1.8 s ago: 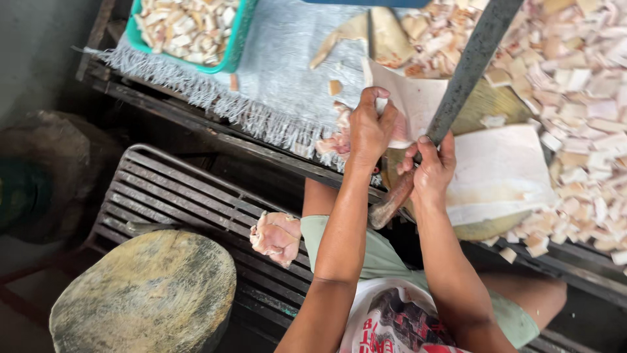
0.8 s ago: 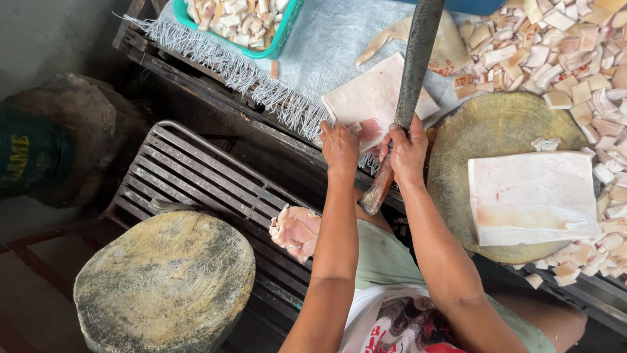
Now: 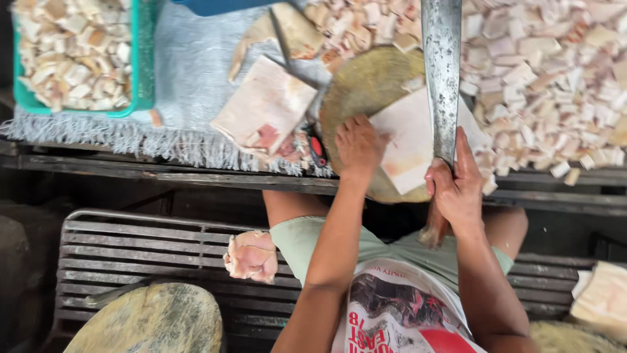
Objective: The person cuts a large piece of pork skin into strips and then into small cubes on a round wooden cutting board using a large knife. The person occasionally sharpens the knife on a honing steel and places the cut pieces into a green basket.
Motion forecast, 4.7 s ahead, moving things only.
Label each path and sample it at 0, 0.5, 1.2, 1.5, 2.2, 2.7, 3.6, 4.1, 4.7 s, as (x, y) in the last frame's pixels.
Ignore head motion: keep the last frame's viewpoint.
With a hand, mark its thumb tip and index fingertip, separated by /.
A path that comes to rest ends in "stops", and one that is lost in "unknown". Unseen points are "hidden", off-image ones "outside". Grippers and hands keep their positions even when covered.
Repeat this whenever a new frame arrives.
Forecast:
large knife with wooden handle: (443, 108) (485, 147) (458, 176) (522, 172) (508, 176) (554, 167) (609, 170) (473, 180) (473, 158)
pale rectangular pork skin: (416, 137) (409, 119) (376, 162) (473, 106) (466, 68) (478, 98) (406, 146) (398, 154) (396, 161)
left hand: (390, 137)/(363, 124) (408, 125)/(391, 114) (385, 182)/(370, 159) (519, 136)/(507, 103) (515, 90)/(478, 53) (499, 117)/(477, 78) (400, 169)/(388, 154) (398, 173)/(387, 156) (396, 183)/(385, 165)
right hand: (439, 166)/(461, 123) (500, 219)/(513, 189) (488, 243)/(491, 212) (515, 233)/(531, 204) (508, 224)/(523, 193) (541, 229)/(564, 201) (571, 256)/(618, 244) (502, 246)/(509, 218) (501, 233)/(518, 207)

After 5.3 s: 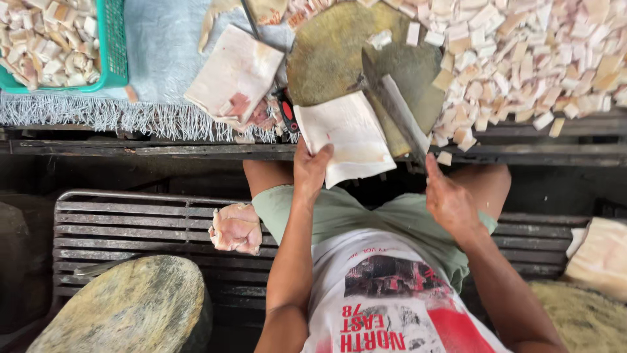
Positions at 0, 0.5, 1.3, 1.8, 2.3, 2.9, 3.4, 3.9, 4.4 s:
large knife with wooden handle: (400, 116) (416, 116) (429, 114) (437, 111) (398, 113) (554, 108) (402, 118) (428, 84) (384, 126)
pale rectangular pork skin: (345, 137) (345, 113) (383, 117) (363, 98) (352, 99) (351, 106) (350, 123) (351, 127) (339, 152)
left hand: (328, 145)/(321, 129) (336, 118)/(338, 92) (364, 163)/(349, 103) (353, 106)/(340, 93) (354, 133)/(326, 109) (353, 149)/(325, 114) (351, 162)/(332, 131) (354, 172)/(332, 140) (333, 175)/(323, 145)
right hand: (431, 186)/(431, 154) (444, 184)/(446, 154) (439, 172)/(446, 142) (445, 173)/(457, 143) (434, 187)/(434, 157) (443, 189)/(452, 154) (433, 197)/(436, 165) (451, 184)/(464, 157) (424, 191)/(423, 161)

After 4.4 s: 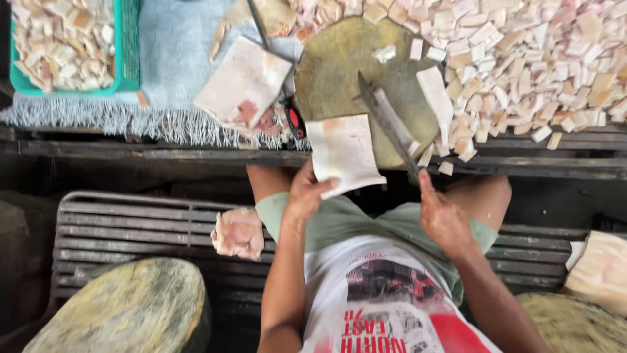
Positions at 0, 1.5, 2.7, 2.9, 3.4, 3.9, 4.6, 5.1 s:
large knife with wooden handle: (390, 129) (575, 100) (427, 113) (425, 115) (403, 108) (578, 152) (406, 101) (376, 119)
pale rectangular pork skin: (345, 154) (374, 117) (378, 120) (362, 117) (378, 115) (381, 113) (372, 125) (366, 124)
left hand: (339, 176)/(329, 147) (345, 129)/(321, 101) (358, 115)/(353, 108) (352, 113)/(349, 104) (367, 109)/(353, 92) (363, 110)/(351, 90) (365, 118)/(354, 103) (357, 128)/(338, 107)
right hand: (428, 195)/(427, 165) (499, 169)/(510, 148) (453, 180)/(469, 156) (450, 191)/(454, 160) (429, 182)/(434, 152) (513, 184)/(575, 177) (424, 170)/(430, 138) (407, 189)/(408, 154)

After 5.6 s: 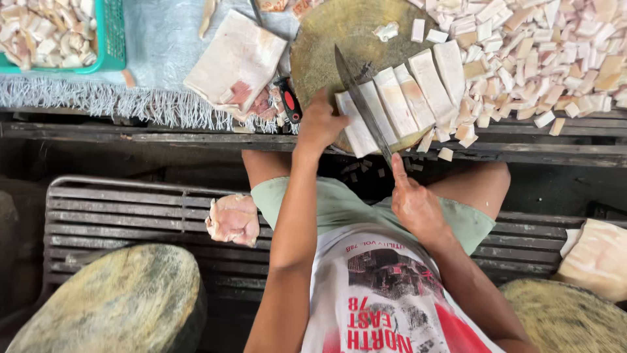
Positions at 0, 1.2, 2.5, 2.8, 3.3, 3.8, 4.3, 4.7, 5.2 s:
large knife with wooden handle: (366, 113) (387, 105) (485, 108) (485, 111) (453, 115) (427, 131) (364, 60) (377, 71) (380, 75)
pale rectangular pork skin: (361, 120) (365, 117) (399, 90) (406, 89) (403, 92) (385, 83) (338, 44) (333, 48) (333, 48)
honing steel with red and black handle: (259, 21) (259, 21) (259, 21) (259, 21) (259, 21) (259, 21) (259, 21) (259, 21) (228, 4)
left hand: (353, 112)/(329, 82) (350, 108)/(348, 98) (405, 96)/(363, 79) (425, 98)/(377, 70) (430, 91)/(381, 69) (406, 85)/(358, 60) (321, 33)/(300, 7) (273, 90)/(261, 82) (287, 73)/(273, 82)
right hand: (398, 184)/(400, 150) (409, 166)/(412, 130) (500, 183)/(511, 150) (497, 182)/(507, 150) (470, 177)/(479, 145) (440, 179)/(446, 148) (390, 118)/(391, 81) (382, 124)/(386, 101) (371, 168)/(373, 162)

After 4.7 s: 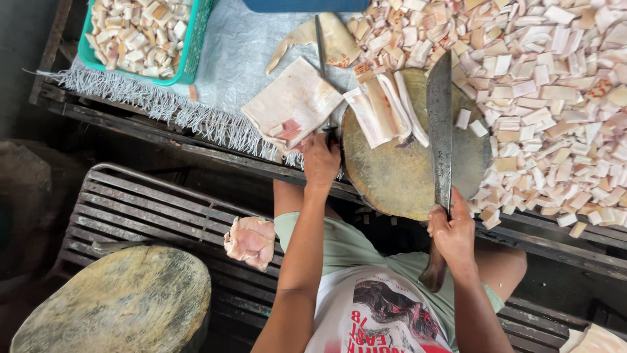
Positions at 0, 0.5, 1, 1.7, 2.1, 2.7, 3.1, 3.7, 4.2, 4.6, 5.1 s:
large knife with wooden handle: (441, 157) (444, 163) (480, 131) outside (370, 181) outside outside (549, 181) (446, 222) (520, 195) (475, 225)
honing steel with red and black handle: (322, 74) (329, 67) (395, 167) (500, 227) (503, 194) (521, 209) (539, 225) (458, 194) (509, 161) (469, 186) (531, 150)
left hand: (333, 146)/(324, 135) (346, 129)/(329, 133) (370, 250)/(359, 248) (444, 300)/(423, 290) (439, 276)/(424, 269) (483, 260)/(472, 249) (481, 274)/(465, 263) (411, 263)/(405, 256) (463, 230)/(454, 225) (426, 251)/(424, 242) (465, 225)/(458, 220)
right hand: (436, 208)/(443, 186) (416, 246)/(418, 240) (437, 244)/(440, 238) (516, 228)/(512, 223) (456, 249)/(463, 240) (506, 255)/(508, 253) (525, 241)/(528, 239) (580, 244)/(595, 241) (456, 278)/(463, 273) (563, 246)/(578, 239) (468, 271)/(475, 270)

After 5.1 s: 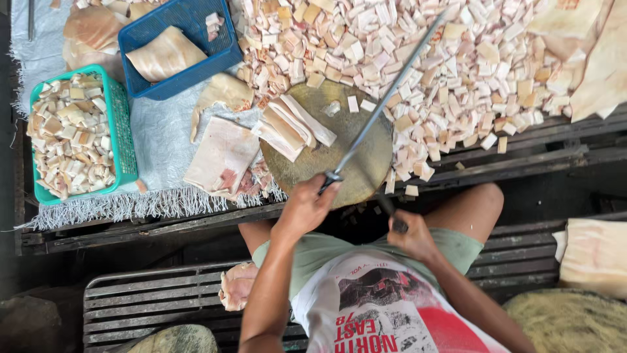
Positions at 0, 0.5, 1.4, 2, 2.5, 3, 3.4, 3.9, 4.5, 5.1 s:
large knife with wooden handle: (372, 184) (423, 142) (382, 151) (356, 158) (307, 180) (434, 77) (312, 167) (263, 146) (385, 147) (392, 150)
pale rectangular pork skin: (292, 126) (292, 126) (292, 126) (292, 126) (292, 126) (292, 126) (292, 126) (292, 126) (311, 125) (293, 111)
honing steel with red and black handle: (382, 106) (340, 160) (353, 146) (379, 113) (325, 124) (358, 136) (267, 135) (243, 142) (245, 129) (245, 129)
left hand: (339, 187)/(337, 186) (309, 225)/(308, 225) (312, 217)/(313, 213) (320, 199)/(320, 193) (303, 199)/(301, 211) (309, 217)/(310, 215) (262, 174)/(260, 179) (252, 168)/(245, 172) (302, 91)/(289, 83) (335, 99)/(337, 74)
right hand: (387, 225)/(390, 221) (457, 181)/(465, 171) (436, 177)/(441, 167) (377, 238)/(380, 233) (370, 226)/(370, 215) (428, 153)/(431, 152) (362, 229)/(364, 224) (289, 188)/(291, 190) (392, 186)/(389, 186) (398, 184)/(406, 160)

